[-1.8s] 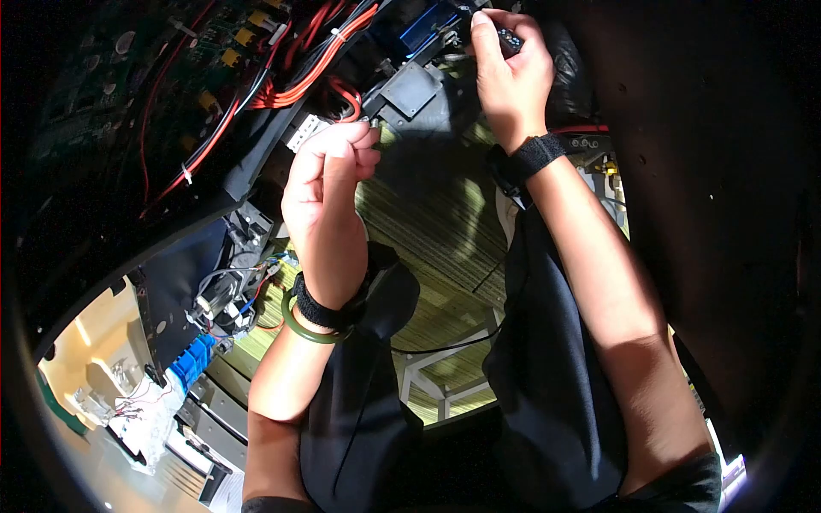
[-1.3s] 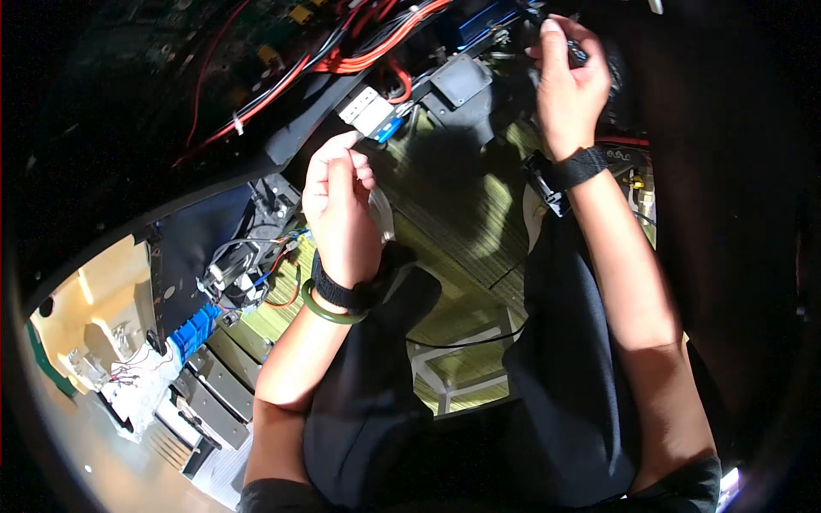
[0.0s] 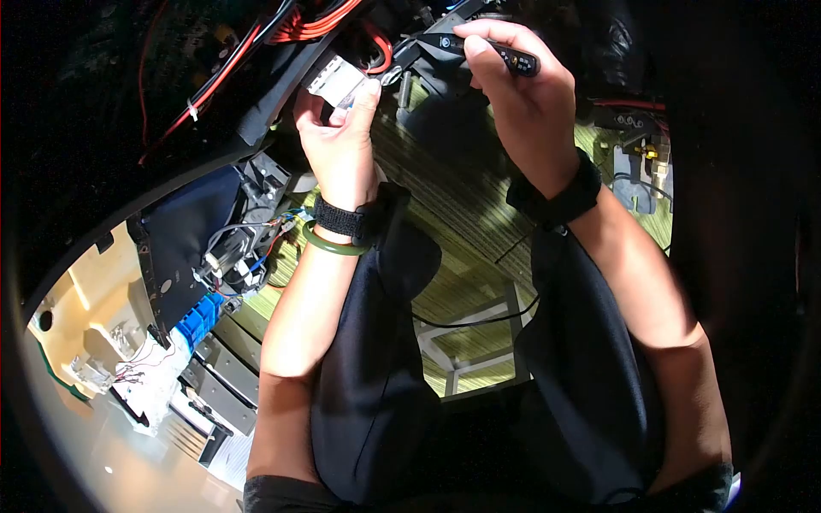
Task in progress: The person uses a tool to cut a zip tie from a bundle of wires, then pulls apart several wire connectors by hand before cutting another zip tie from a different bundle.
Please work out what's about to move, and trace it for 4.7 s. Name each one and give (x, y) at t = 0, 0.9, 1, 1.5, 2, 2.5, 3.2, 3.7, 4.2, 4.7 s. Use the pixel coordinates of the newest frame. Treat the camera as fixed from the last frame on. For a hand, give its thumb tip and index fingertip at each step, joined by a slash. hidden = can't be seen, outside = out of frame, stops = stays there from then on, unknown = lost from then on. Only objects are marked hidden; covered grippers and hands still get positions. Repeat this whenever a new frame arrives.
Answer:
black pen-shaped tool: (475, 50) (422, 61) (417, 59) (397, 65) (373, 152) hidden hidden hidden hidden hidden
left hand: (378, 90)/(332, 70) (338, 86)/(360, 111) (341, 86)/(361, 95) (350, 83)/(373, 81) (342, 105)/(363, 127) unknown
right hand: (473, 50)/(467, 42) (434, 62)/(411, 59) (428, 66)/(412, 60) (404, 68)/(393, 57) (358, 152)/(346, 124) unknown

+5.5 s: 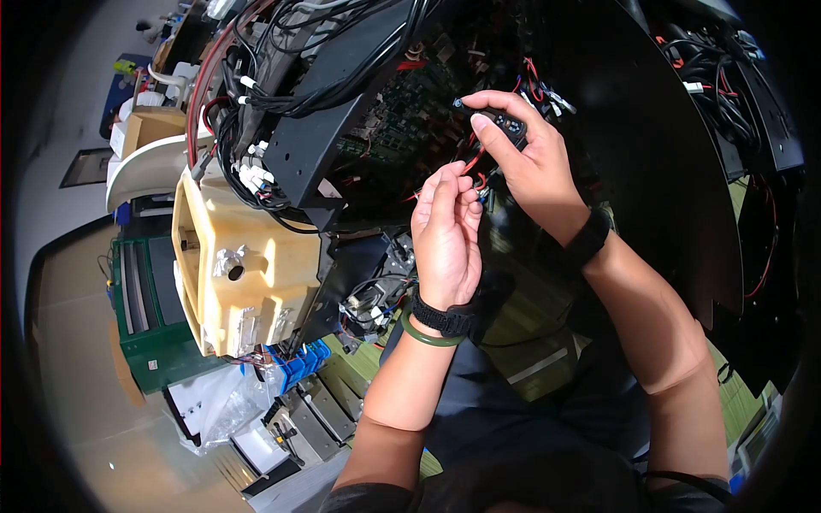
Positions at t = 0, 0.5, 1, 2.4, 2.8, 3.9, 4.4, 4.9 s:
black pen-shaped tool: (485, 117) (471, 128) (470, 123) (463, 125) (463, 124) (467, 124) (467, 120) (475, 110)
right hand: (481, 125)/(473, 108) (471, 137)/(462, 117) (467, 134)/(459, 115) (464, 136)/(453, 116) (465, 138)/(453, 117) (465, 135)/(459, 112) (468, 131)/(461, 110) unknown

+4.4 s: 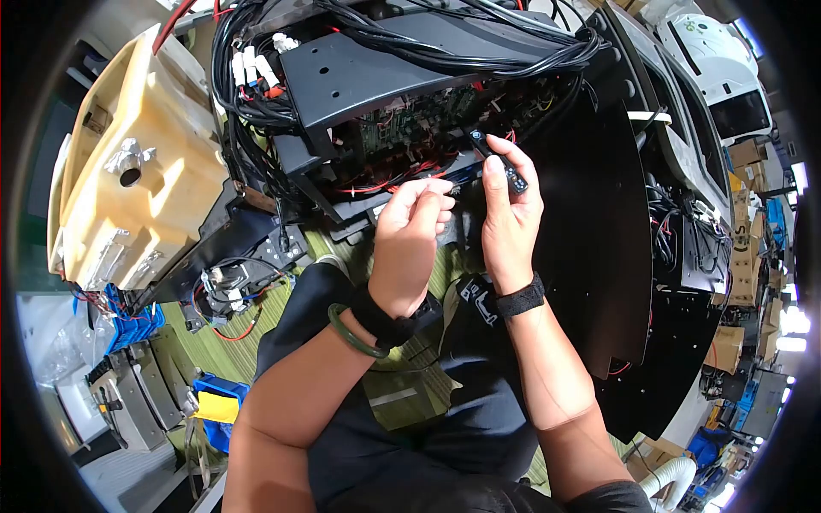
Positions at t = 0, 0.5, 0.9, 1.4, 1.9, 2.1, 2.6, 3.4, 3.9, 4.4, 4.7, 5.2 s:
black pen-shaped tool: (491, 155) (501, 152) (508, 150) (522, 150) (508, 158) (482, 165) (452, 167) (441, 168) (456, 166) (454, 160) (449, 160) (446, 163)

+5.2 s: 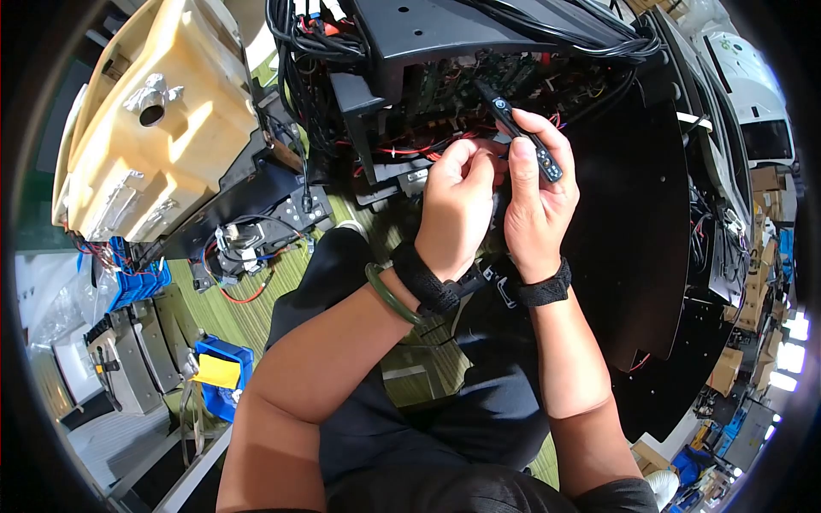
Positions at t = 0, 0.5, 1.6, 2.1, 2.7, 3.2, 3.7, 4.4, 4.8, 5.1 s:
black pen-shaped tool: (517, 127) (553, 125) (560, 125) (555, 122) (556, 122) (554, 128) stops
right hand: (512, 145)/(517, 119) (558, 141)/(557, 112) (565, 131)/(563, 109) (556, 129)/(558, 109) (554, 128)/(557, 108) (551, 134)/(550, 119) stops

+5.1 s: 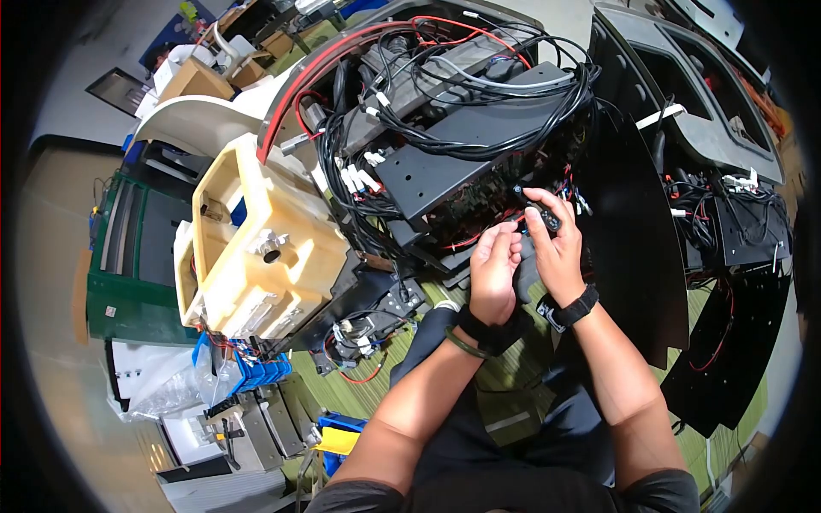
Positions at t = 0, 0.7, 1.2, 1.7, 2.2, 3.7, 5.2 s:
black pen-shaped tool: (534, 205) (535, 207) (562, 203) (554, 201) (556, 204) (544, 202) (537, 209)
left hand: (505, 231)/(513, 224) (505, 232)/(515, 227) (509, 232)/(517, 226) (516, 232)/(526, 228) (516, 232)/(525, 232) (519, 235)/(529, 233) (520, 233)/(530, 227)
right hand: (530, 214)/(530, 196) (532, 215)/(532, 198) (558, 206)/(555, 194) (553, 208)/(549, 193) (552, 210)/(549, 197) (540, 212)/(539, 194) (531, 220)/(530, 201)

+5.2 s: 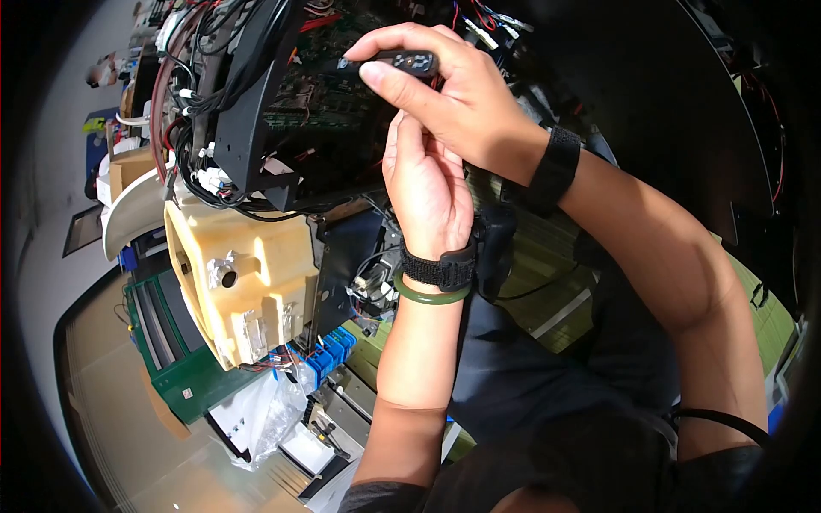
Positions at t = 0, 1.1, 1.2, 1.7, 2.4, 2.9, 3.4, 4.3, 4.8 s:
black pen-shaped tool: (377, 63) (421, 19) (421, 1) (406, 8) outside (406, 5) (427, 1) outside (441, 6)
left hand: (404, 106)/(423, 89) (406, 106)/(422, 93) (408, 106)/(422, 94) (420, 101)/(436, 89) (431, 97)/(453, 85) (439, 95)/(456, 81) (448, 94)/(463, 81) (447, 94)/(461, 76) (441, 93)/(459, 83)
right hand: (372, 84)/(364, 61) (410, 25)/(402, 12) (418, 3)/outside (399, 22)/outside (409, 12)/outside (394, 22)/outside (411, 14)/outside (409, 16)/outside (426, 10)/(425, 1)

